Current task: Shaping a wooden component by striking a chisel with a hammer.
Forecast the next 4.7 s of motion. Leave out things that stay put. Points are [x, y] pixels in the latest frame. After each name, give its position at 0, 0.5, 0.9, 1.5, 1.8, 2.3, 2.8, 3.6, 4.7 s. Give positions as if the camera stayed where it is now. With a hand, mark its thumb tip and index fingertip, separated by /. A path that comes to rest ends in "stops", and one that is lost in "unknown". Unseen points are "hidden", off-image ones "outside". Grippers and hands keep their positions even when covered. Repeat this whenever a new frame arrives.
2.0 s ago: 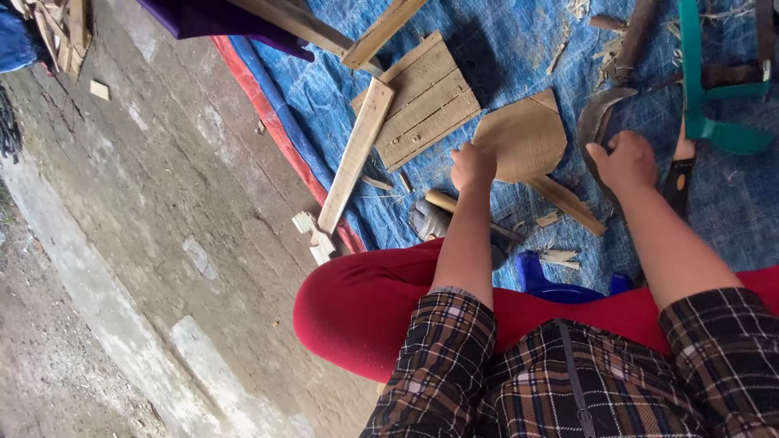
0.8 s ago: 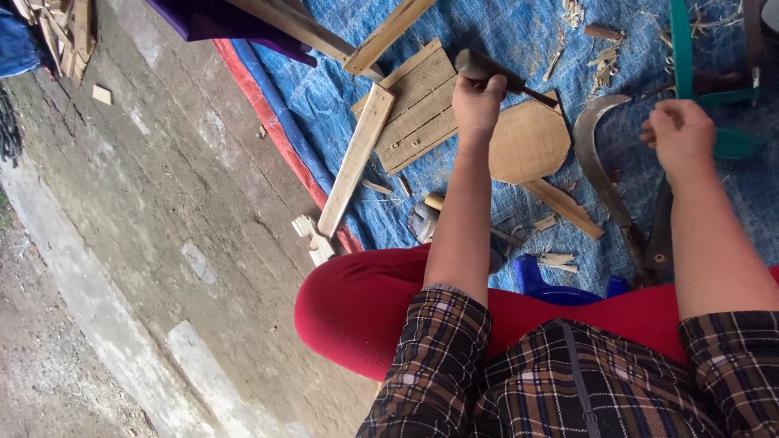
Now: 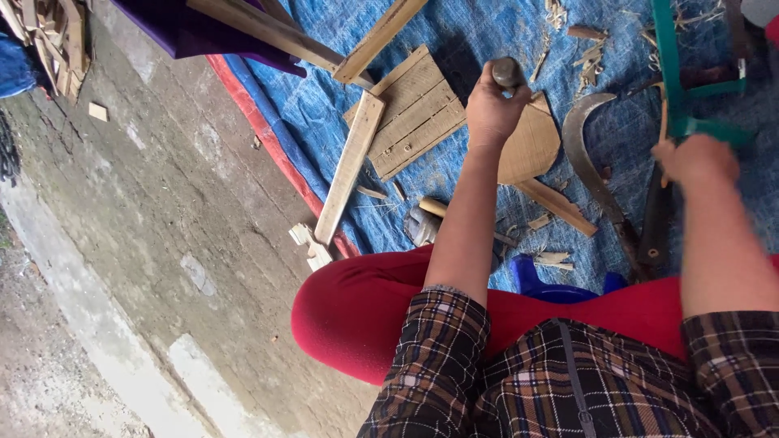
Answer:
wooden-handled chisel: [508, 79] [499, 79] [510, 81] [534, 87] [537, 83] [535, 92] [533, 88] [486, 84] [525, 84]
claw hammer: [665, 152] [670, 128] [606, 119] [612, 146] [598, 135] [586, 137] [590, 147] [620, 131] [658, 168]
green-framed hacksaw: [673, 79] [689, 77] [633, 90] stops
left hand: [525, 91]/[509, 68] [516, 91]/[498, 69] [525, 96]/[511, 71] [540, 103]/[529, 72] [542, 102]/[530, 70] [540, 108]/[530, 76] [537, 105]/[528, 72] [505, 93]/[487, 81] [535, 102]/[525, 69]
right hand: [659, 148]/[689, 164] [657, 150]/[663, 141] [598, 151]/[594, 137] [627, 161]/[618, 136] [611, 156]/[620, 157] [596, 159]/[601, 163] [599, 172]/[592, 172] [618, 160]/[604, 172] [645, 193]/[628, 185]

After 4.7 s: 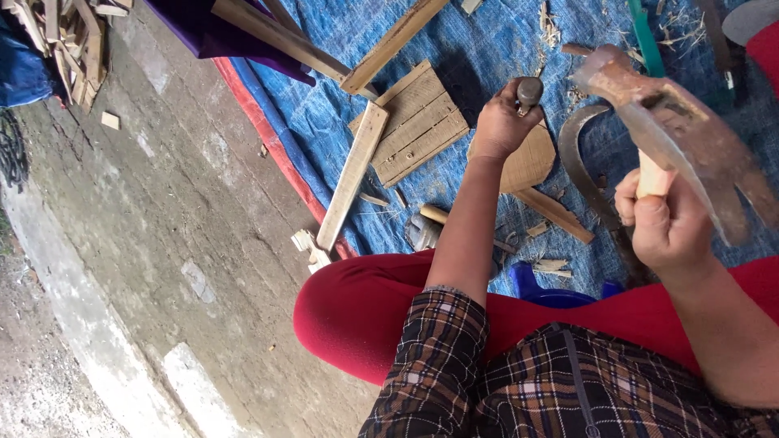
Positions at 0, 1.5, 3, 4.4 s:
wooden-handled chisel: [527, 96] [529, 99] [509, 96] [472, 100]
claw hammer: [657, 164] [605, 139] [631, 130] [619, 131]
left hand: [537, 112]/[528, 80] [533, 117]/[528, 84] [525, 96]/[497, 96] [492, 96]/[467, 102]
right hand: [645, 198]/[628, 190] [608, 171]/[598, 177] [628, 164]/[614, 180] [621, 162]/[606, 181]

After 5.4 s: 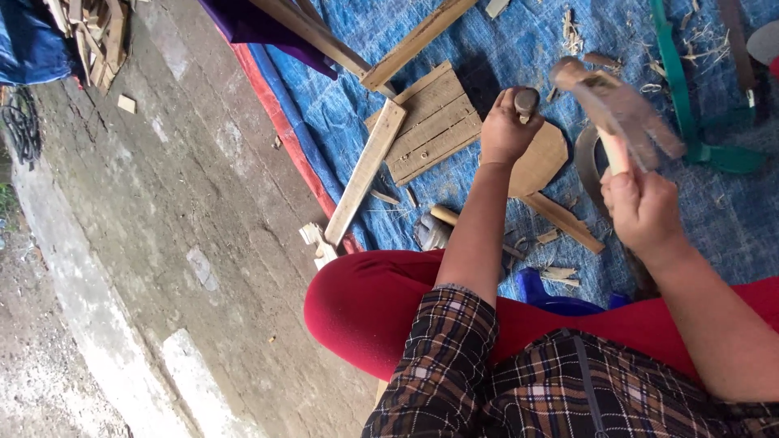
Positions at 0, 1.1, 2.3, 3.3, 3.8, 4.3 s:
wooden-handled chisel: [526, 105] [523, 101] [535, 103] [516, 97] [507, 97] [481, 127]
claw hammer: [617, 148] [640, 132] [683, 195] [631, 144] [594, 139] [595, 153]
left hand: [537, 115]/[526, 94] [540, 104]/[518, 94] [544, 110]/[527, 95] [537, 104]/[515, 94] [526, 99]/[507, 92] [462, 127]/[463, 129]
right hand: [620, 179]/[606, 189] [638, 168]/[625, 179] [644, 203]/[629, 202] [628, 180]/[616, 189] [599, 163]/[590, 188] [600, 168]/[596, 197]

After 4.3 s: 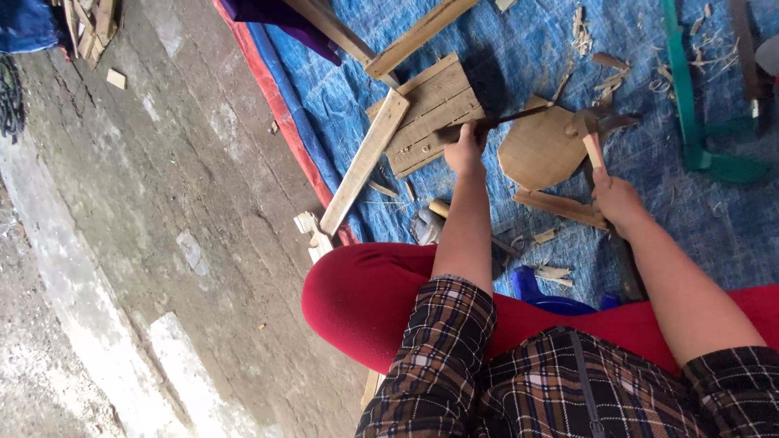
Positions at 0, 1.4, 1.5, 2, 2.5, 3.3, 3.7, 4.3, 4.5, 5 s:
wooden-handled chisel: [484, 124] [526, 100] [522, 101] [540, 102] [543, 105] [544, 107] [550, 103] [542, 95] [541, 95] [476, 124]
claw hammer: [595, 156] [590, 159] [589, 159] [589, 158] [687, 113] [591, 147] [618, 160] [586, 165] stops
left hand: [466, 124]/[466, 126] [549, 108]/[529, 98] [547, 105]/[524, 96] [553, 104]/[528, 102] [555, 106]/[533, 105] [551, 114]/[530, 108] [553, 111]/[529, 107] [555, 106]/[531, 95] [558, 104]/[532, 92] [465, 124]/[454, 126]
right hand: [600, 170]/[594, 199] [593, 174]/[593, 203] [593, 176]/[594, 201] [593, 174]/[591, 202] [672, 161]/[647, 175] [598, 173]/[602, 181] [606, 187]/[606, 190] [592, 181]/[589, 209] [589, 185]/[594, 202] [587, 184]/[588, 210]

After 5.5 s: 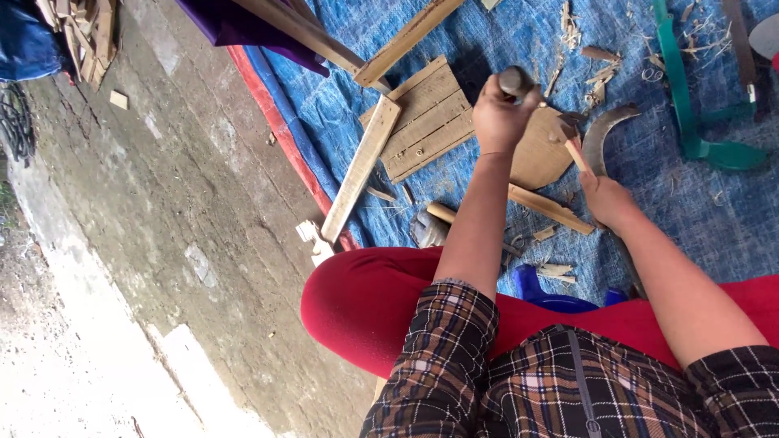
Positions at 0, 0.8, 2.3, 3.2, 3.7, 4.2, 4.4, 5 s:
wooden-handled chisel: [514, 85] [520, 90] [536, 91] [529, 89] [525, 85] [468, 125] [470, 107] [500, 94]
claw hammer: [577, 157] [578, 156] [708, 181] [607, 121] [577, 157] stops
left hand: [536, 90]/[514, 88] [538, 96]/[515, 93] [544, 97]/[530, 84] [539, 98]/[523, 88] [540, 97]/[520, 82] [456, 124]/[451, 127] [483, 105]/[472, 105] [527, 101]/[499, 99]
right hand: [586, 174]/[590, 196] [587, 173]/[587, 202] [667, 191]/[648, 177] [607, 157]/[595, 177] [587, 171]/[595, 191] stops

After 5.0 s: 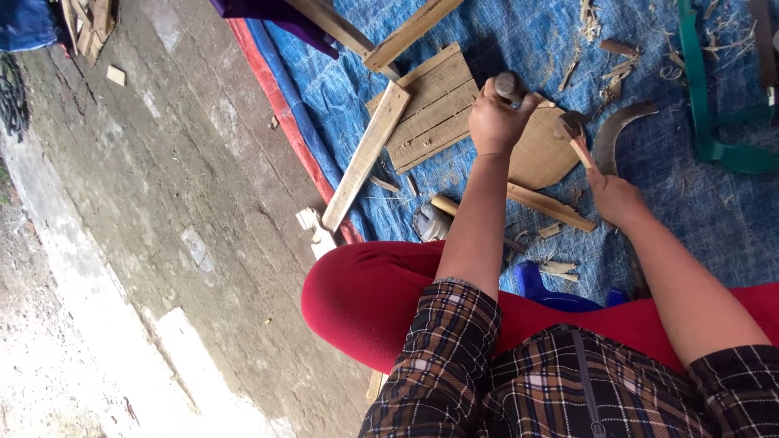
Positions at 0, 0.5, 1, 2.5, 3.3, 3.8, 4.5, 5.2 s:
wooden-handled chisel: [509, 89] [515, 88] [519, 92] [525, 91] [533, 88] [525, 83] [476, 102] [520, 97]
claw hammer: [583, 153] [583, 152] [580, 154] [584, 126] [648, 174] [612, 125] [583, 153] [582, 155]
left hand: [536, 96]/[508, 94] [536, 95]/[508, 92] [538, 98]/[513, 93] [539, 101]/[522, 89] [546, 100]/[527, 93] [538, 98]/[523, 85] [473, 101]/[474, 102] [535, 104]/[522, 88]
right hand: [594, 169]/[599, 191] [591, 169]/[598, 192] [589, 169]/[596, 190] [595, 155]/[589, 185] [614, 203]/[608, 210] [620, 157]/[612, 182] [595, 170]/[600, 188] [592, 170]/[598, 192]

